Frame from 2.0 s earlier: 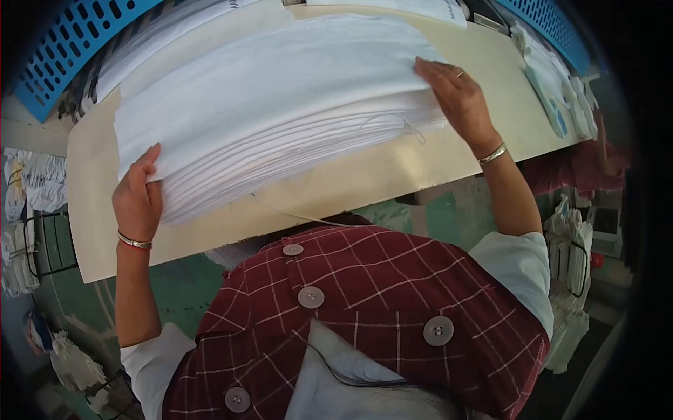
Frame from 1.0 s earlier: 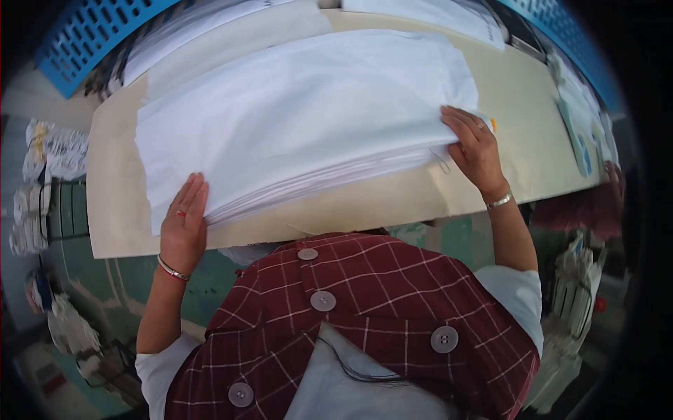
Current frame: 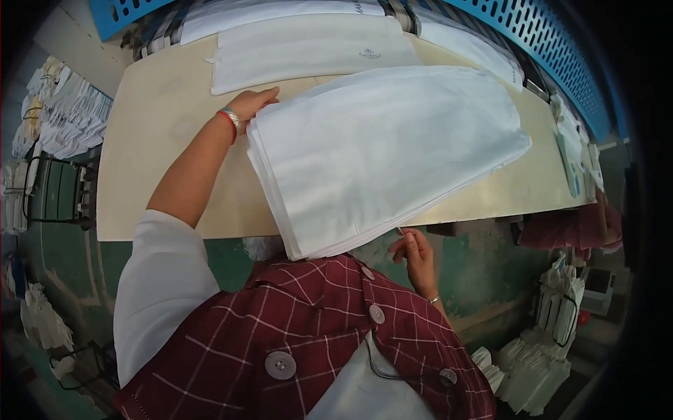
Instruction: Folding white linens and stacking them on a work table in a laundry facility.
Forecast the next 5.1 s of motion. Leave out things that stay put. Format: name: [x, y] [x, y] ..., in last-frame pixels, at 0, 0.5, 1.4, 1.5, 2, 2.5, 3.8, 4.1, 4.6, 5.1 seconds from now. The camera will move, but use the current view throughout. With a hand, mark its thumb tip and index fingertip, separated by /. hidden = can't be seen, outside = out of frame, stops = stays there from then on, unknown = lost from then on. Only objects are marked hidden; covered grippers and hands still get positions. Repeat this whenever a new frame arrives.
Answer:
stack of folded white linens: [379, 152] [374, 145] [406, 136] stops
white tying string: [401, 232] [375, 238] [389, 218] [401, 215] [412, 215] [414, 220] [407, 160] [405, 199] [414, 191] [420, 192]
left hand: [276, 90]/[277, 110] [326, 83]/[320, 89] [389, 206]/[386, 201] [389, 209]/[384, 204] [413, 207]/[399, 218] [409, 212]/[411, 211] [415, 204]/[419, 201] [408, 199]/[402, 189] [411, 185]/[409, 183] [354, 174]/[346, 176]
right hand: [405, 237]/[401, 238] [376, 248]/[371, 253] [393, 230]/[381, 243] [400, 225]/[388, 239] [414, 226]/[405, 231] [417, 229]/[417, 221] [439, 202]/[430, 205] [403, 221]/[403, 219] [421, 201]/[422, 193] [456, 203]/[455, 196]

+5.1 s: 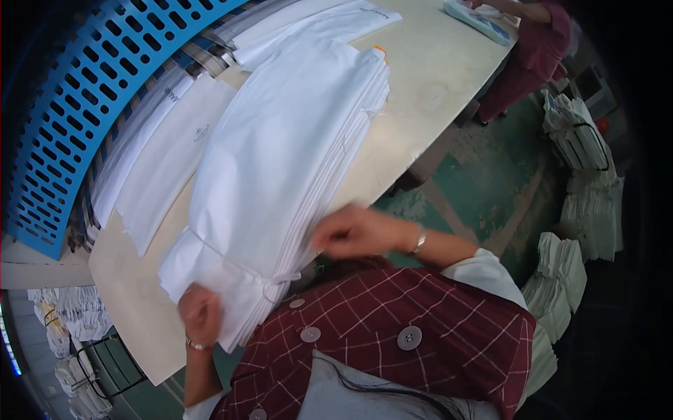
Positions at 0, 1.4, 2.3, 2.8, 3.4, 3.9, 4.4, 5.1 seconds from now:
stack of folded white linens: [279, 173] [491, 314] [586, 274] [596, 278] [593, 251] [593, 251] hidden hidden
white tying string: [268, 279] [479, 290] [581, 252] [595, 265] hidden hidden hidden hidden
off-white linen with crest logo: [170, 157] [170, 157] [170, 157] [170, 157] [170, 157] [170, 157] [170, 157] [192, 198]
left hand: [215, 294]/[210, 300] [462, 234]/[449, 233] [588, 239]/[584, 240] [604, 253]/[602, 253] [588, 228]/[586, 226] [561, 224]/[557, 221] [516, 188]/[511, 184] [275, 249]/[249, 236]
right hand: [324, 251]/[318, 244] [484, 364]/[491, 355] [559, 326]/[555, 324] [573, 319]/[570, 318] [561, 273]/[560, 273] [567, 205]/[566, 201] [516, 111]/[514, 107] [342, 139]/[335, 137]

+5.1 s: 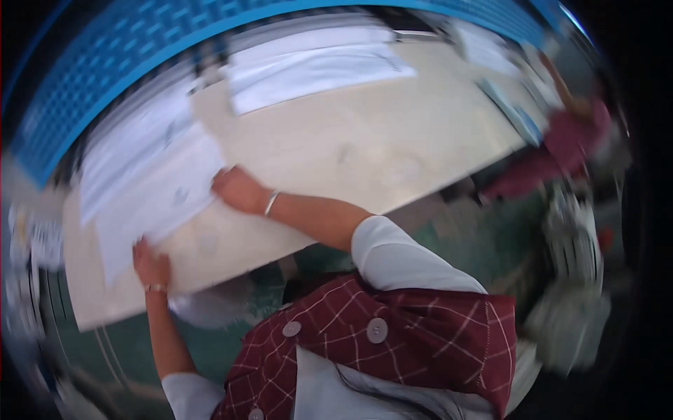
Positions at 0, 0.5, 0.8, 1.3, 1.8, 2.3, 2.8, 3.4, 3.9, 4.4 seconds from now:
off-white linen with crest logo: [158, 199] [278, 190] [454, 103] [475, 106] [477, 104] [465, 72] hidden hidden hidden hidden
light blue patterned cloth: [512, 113] [512, 113] [512, 113] [509, 105] [497, 90] [488, 103] stops
white MAKANO linen: [321, 79] [321, 79] [321, 79] [321, 79] [321, 79] [349, 75] [311, 147] [280, 159] [230, 187] [146, 245]
left hand: [161, 256]/[148, 238] [213, 176]/[222, 167] [431, 72]/[430, 71] [449, 88]/[448, 89] [458, 100]/[458, 102] [357, 85]/[358, 74] [273, 184]/[273, 168] [191, 194]/[182, 199] [141, 234]/[134, 238] [118, 263]/[105, 249]
right hand: [228, 199]/[224, 194] [388, 166]/[387, 158] [509, 129]/[508, 125] [516, 118]/[514, 114] [488, 101]/[484, 96] [462, 94]/[459, 85] [397, 123]/[405, 108] [386, 123]/[395, 121] [338, 123]/[345, 119] [217, 148]/[201, 128]

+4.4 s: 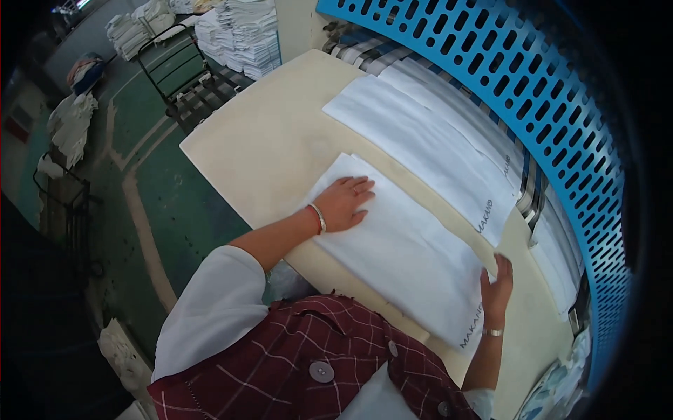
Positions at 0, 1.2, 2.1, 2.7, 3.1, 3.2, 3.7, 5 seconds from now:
white MAKANO linen: [421, 152] [378, 277] [369, 303] [369, 303] [369, 303] [369, 303] [369, 303] hidden
white MAKANO linen: [554, 262] [554, 262] [444, 278] [397, 279] [397, 270] [399, 276] [407, 238] [396, 263]
left hand: [360, 218]/[368, 200] [267, 229]/[299, 227] [390, 218]/[410, 230] [335, 214]/[340, 206] [346, 182]/[356, 169] [329, 211]/[350, 193] [300, 170]/[342, 171] [375, 181]/[394, 158]
right hand: [484, 276]/[495, 259] [416, 356]/[417, 335] [459, 339]/[467, 327] [466, 334]/[471, 327] [493, 305]/[502, 296] [480, 332]/[492, 317] [482, 331]/[487, 303] [489, 216]/[484, 210]

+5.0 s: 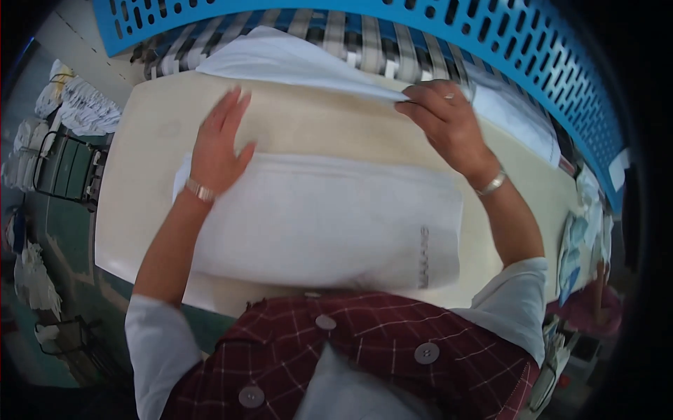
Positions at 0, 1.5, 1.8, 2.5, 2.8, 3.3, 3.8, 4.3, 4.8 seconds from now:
white MAKANO linen: [305, 65] [347, 248] [347, 248] hidden hidden hidden hidden hidden hidden
white MAKANO linen: [515, 115] [535, 138] [526, 198] [334, 260] [351, 256] [351, 237] [351, 237] hidden hidden
white MAKANO linen: hidden hidden hidden hidden hidden [325, 52] [364, 111] [374, 264] [357, 250]
left hand: [245, 138]/[247, 99] [323, 220]/[348, 209] [454, 197]/[469, 183] [185, 263]/[206, 249] [209, 279]/[222, 260] [255, 240]/[255, 206] [282, 135]/[290, 98] [238, 270]/[247, 247] [237, 198]/[235, 171]
right hand: [425, 103]/[413, 99] [499, 134]/[498, 131] [469, 209]/[470, 199] [451, 291]/[441, 275] [458, 297]/[452, 282] [422, 109]/[414, 101] [483, 143]/[477, 138] [466, 290]/[465, 280] [457, 246]/[459, 233]

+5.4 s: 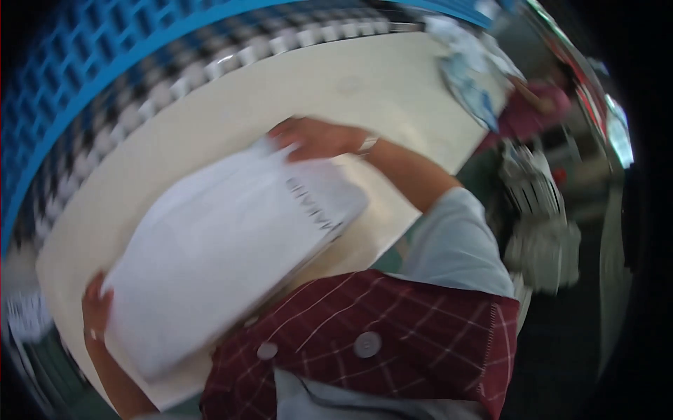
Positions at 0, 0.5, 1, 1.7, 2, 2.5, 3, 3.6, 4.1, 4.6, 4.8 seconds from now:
white MAKANO linen: [231, 247] [219, 255] [151, 144] [167, 218] [176, 241] [175, 237] [181, 252] stops
left hand: [107, 295]/[97, 278] [77, 298]/[71, 293] unknown
right hand: [292, 158]/[281, 148] [303, 145]/[305, 136] [488, 71]/[490, 57] [284, 133]/[289, 112] [297, 155]/[291, 137] [298, 167]/[269, 156] [262, 216]/[242, 190] [305, 151]/[306, 125] [279, 118]/[278, 106] [208, 269]/[207, 265] [207, 251]/[210, 245]

